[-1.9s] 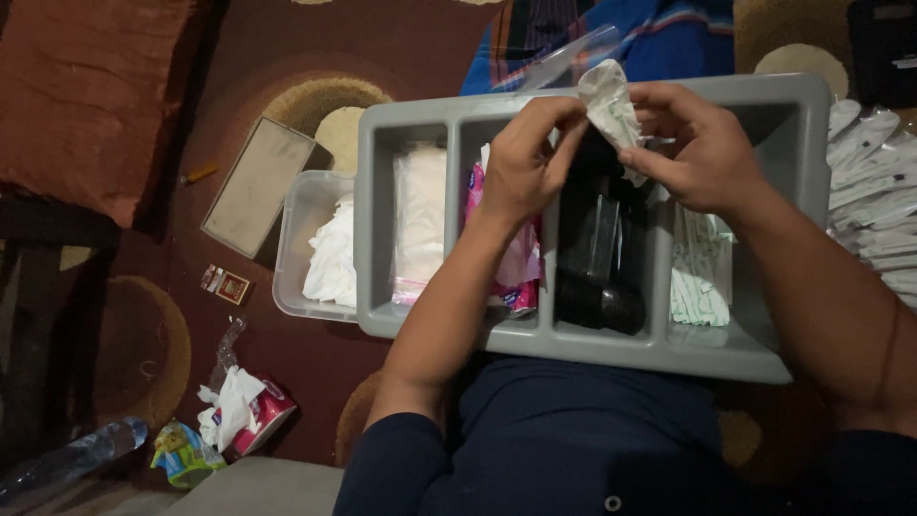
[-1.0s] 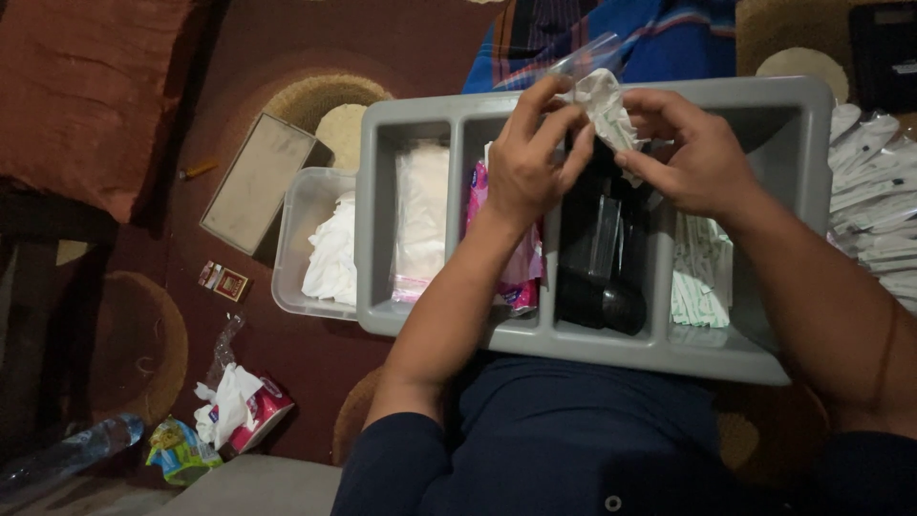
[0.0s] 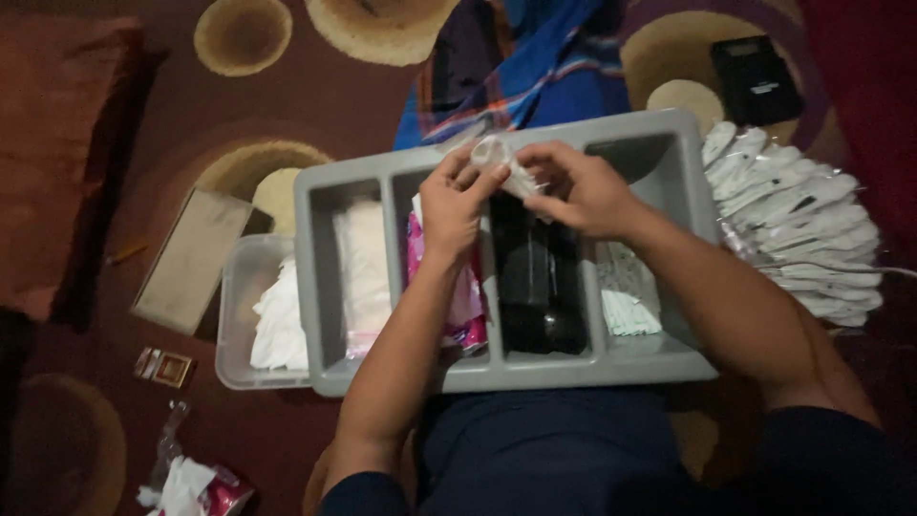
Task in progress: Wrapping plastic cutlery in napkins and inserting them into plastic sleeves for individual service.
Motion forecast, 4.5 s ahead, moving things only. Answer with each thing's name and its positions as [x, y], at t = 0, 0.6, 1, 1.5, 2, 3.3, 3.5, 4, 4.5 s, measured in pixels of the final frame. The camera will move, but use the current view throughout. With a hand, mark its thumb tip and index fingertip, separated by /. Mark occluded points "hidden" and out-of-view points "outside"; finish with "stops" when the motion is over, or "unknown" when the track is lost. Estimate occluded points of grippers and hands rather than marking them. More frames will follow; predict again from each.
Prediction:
napkin-wrapped cutlery in clear plastic sleeve: [502, 162] [502, 155] [471, 147] [473, 147] [478, 140] [456, 127] [441, 126] [545, 172] [623, 103]
left hand: [503, 169]/[479, 144] [518, 180]/[499, 163] [491, 154]/[470, 146] [493, 160]/[471, 146] [496, 164]/[481, 151] [520, 176]/[507, 175] [507, 166]/[491, 165] [552, 245]/[546, 230] [534, 217]/[532, 200]
right hand: [528, 206]/[523, 158] [529, 189]/[545, 111] [530, 199]/[532, 158] [532, 191]/[530, 189] [535, 186]/[533, 187] [535, 188]/[533, 178] [537, 189]/[541, 186] [542, 197]/[525, 162] [604, 129]/[604, 79]

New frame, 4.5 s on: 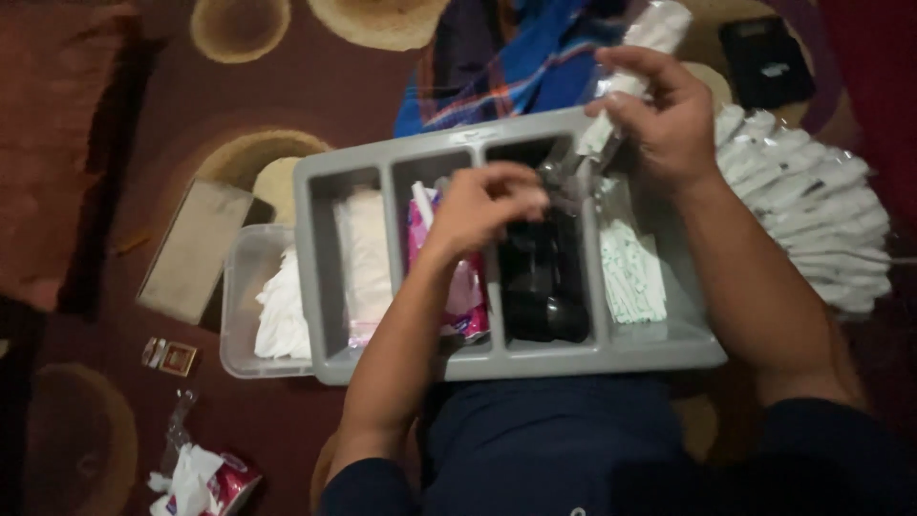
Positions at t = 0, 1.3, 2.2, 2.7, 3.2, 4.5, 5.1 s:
napkin-wrapped cutlery in clear plastic sleeve: [630, 83] [855, 91] [778, 144] hidden hidden hidden hidden
left hand: [538, 202]/[536, 185] [566, 236]/[568, 210] [570, 246]/[577, 217] [546, 226]/[546, 199] [255, 225]/[248, 216] [224, 284]/[230, 287] [239, 284]/[236, 279]
right hand: [610, 111]/[612, 58] [857, 94]/[878, 84] [751, 207]/[763, 202] [504, 74]/[512, 26] [469, 158]/[464, 149] [533, 142]/[529, 137] [532, 141]/[528, 134]

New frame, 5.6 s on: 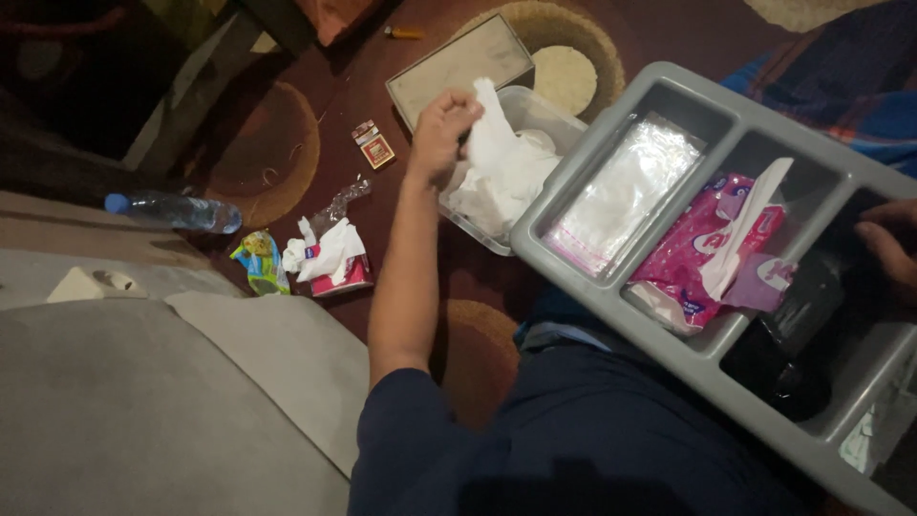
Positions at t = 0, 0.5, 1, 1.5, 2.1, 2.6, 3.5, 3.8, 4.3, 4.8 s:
white paper napkin: [491, 136] [628, 153] [916, 232] [897, 238] [880, 196] outside [853, 223] [872, 236] [841, 212] [853, 191]
left hand: [476, 111]/[477, 105] [628, 125]/[629, 118] outside [907, 219]/[904, 197] [863, 150]/[849, 143] [866, 170]/[867, 162] [842, 124]/[844, 118] outside [825, 95]/[819, 86] [828, 94]/[820, 84]
right hand: [869, 232]/[868, 216] [896, 231]/[906, 213] [903, 232]/outside [899, 242]/[908, 227] outside outside [915, 254]/outside [829, 262]/[849, 232] [901, 272]/[892, 259] outside

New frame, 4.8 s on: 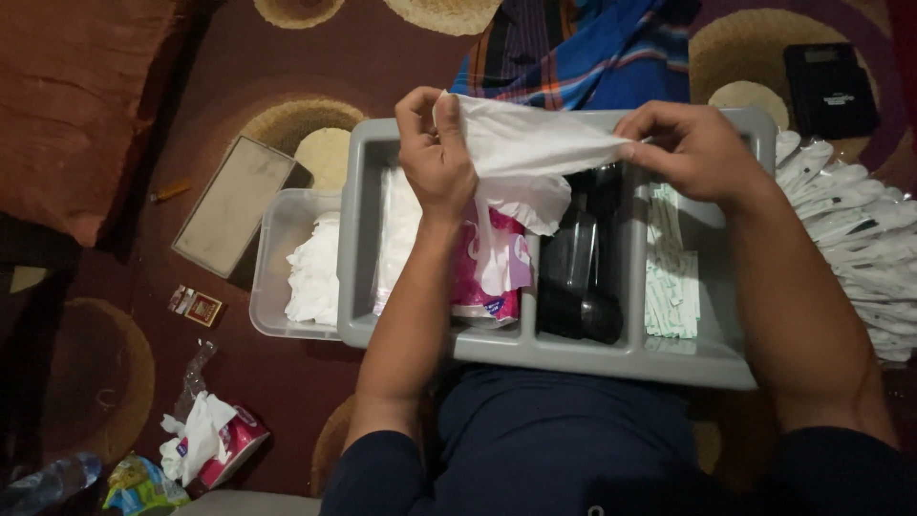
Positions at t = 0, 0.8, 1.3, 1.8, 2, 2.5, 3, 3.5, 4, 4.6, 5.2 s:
white paper napkin: [527, 151] [510, 169] [495, 173] [537, 167] [551, 161] [557, 188] [561, 197] [570, 205] [559, 190] [564, 193] [545, 173]
left hand: [449, 103]/[444, 95] [428, 107]/[432, 102] [429, 114]/[423, 94] [550, 118]/[558, 74] [570, 103]/[582, 47] [539, 174]/[554, 126] [507, 174]/[510, 136] [543, 164]/[548, 162] [514, 133]/[508, 157] [516, 155]/[515, 146] [503, 145]/[505, 129]
right hand: [628, 158]/[626, 150] [596, 187]/[595, 191] [568, 200]/[570, 177] [556, 190]/[545, 104] [570, 170]/[555, 152] [555, 183]/[549, 159] [571, 175]/[552, 141] [569, 170]/[545, 135] [568, 172]/[549, 121] [574, 165]/[554, 119] [567, 191]/[551, 136]

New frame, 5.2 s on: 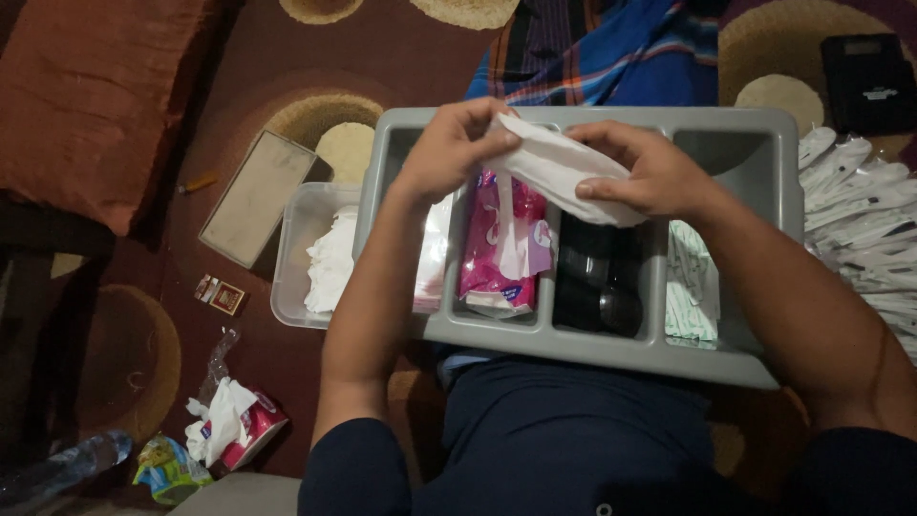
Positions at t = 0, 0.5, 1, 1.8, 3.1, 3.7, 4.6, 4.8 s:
white paper napkin: [563, 172] [551, 146] [638, 134] [702, 114] [703, 88] [705, 86] [697, 109] [698, 108]
left hand: [521, 143]/[524, 127] [495, 114]/[501, 100] [663, 95]/[706, 59] [603, 226]/[615, 226] [636, 205]/[621, 208] [650, 206]/[637, 209] [653, 192]/[631, 197] [638, 189]/[620, 194]
right hand: [585, 190]/[570, 135] [623, 170]/[609, 129] [621, 209]/[624, 171] [721, 73]/[743, 33] [701, 84]/[703, 46] stops

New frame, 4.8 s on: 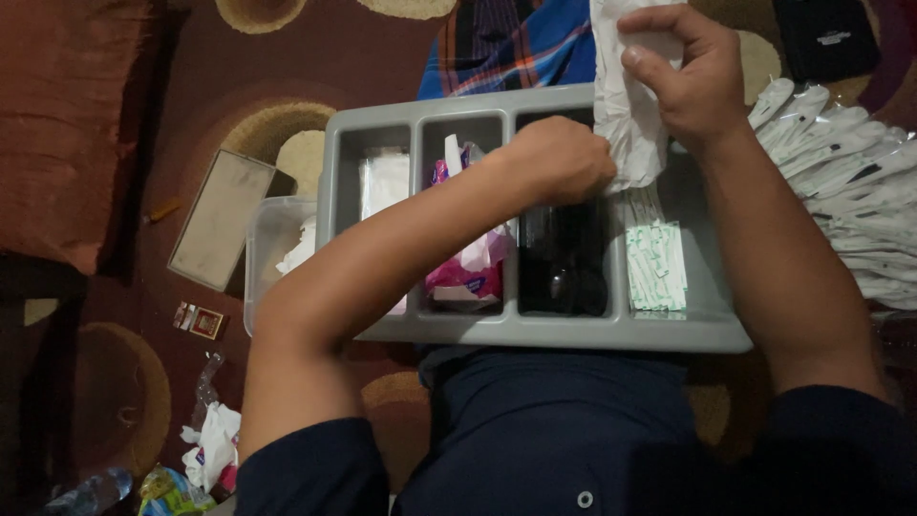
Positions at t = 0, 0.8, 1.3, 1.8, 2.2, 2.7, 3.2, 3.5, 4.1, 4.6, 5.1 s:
white paper napkin: [630, 86] [628, 58] [618, 62] [594, 77] [587, 89] [554, 126] [552, 115] [548, 114] [556, 114] [545, 113] [534, 127]
black plastic fork: hidden [584, 74] [609, 108] [583, 133] [569, 142] [554, 165] [547, 180] hidden hidden hidden hidden
left hand: [587, 171]/[572, 178] [550, 171]/[555, 154] [560, 183]/[570, 166] [577, 182]/[556, 104] [563, 178]/[557, 167] [557, 170]/[552, 159] [565, 159]/[548, 143] [556, 156]/[542, 136] [555, 152]/[543, 141] [572, 161]/[524, 117] [523, 127]/[500, 102]
right hand: [631, 62]/[627, 31] [705, 31]/outside [630, 79]/outside [591, 122]/[601, 29] [582, 127]/[587, 42] [594, 164]/[576, 147] [601, 169]/[566, 140] [638, 75]/[640, 29] [543, 139]/[550, 130] [549, 140]/[556, 141] [545, 153]/[547, 156]

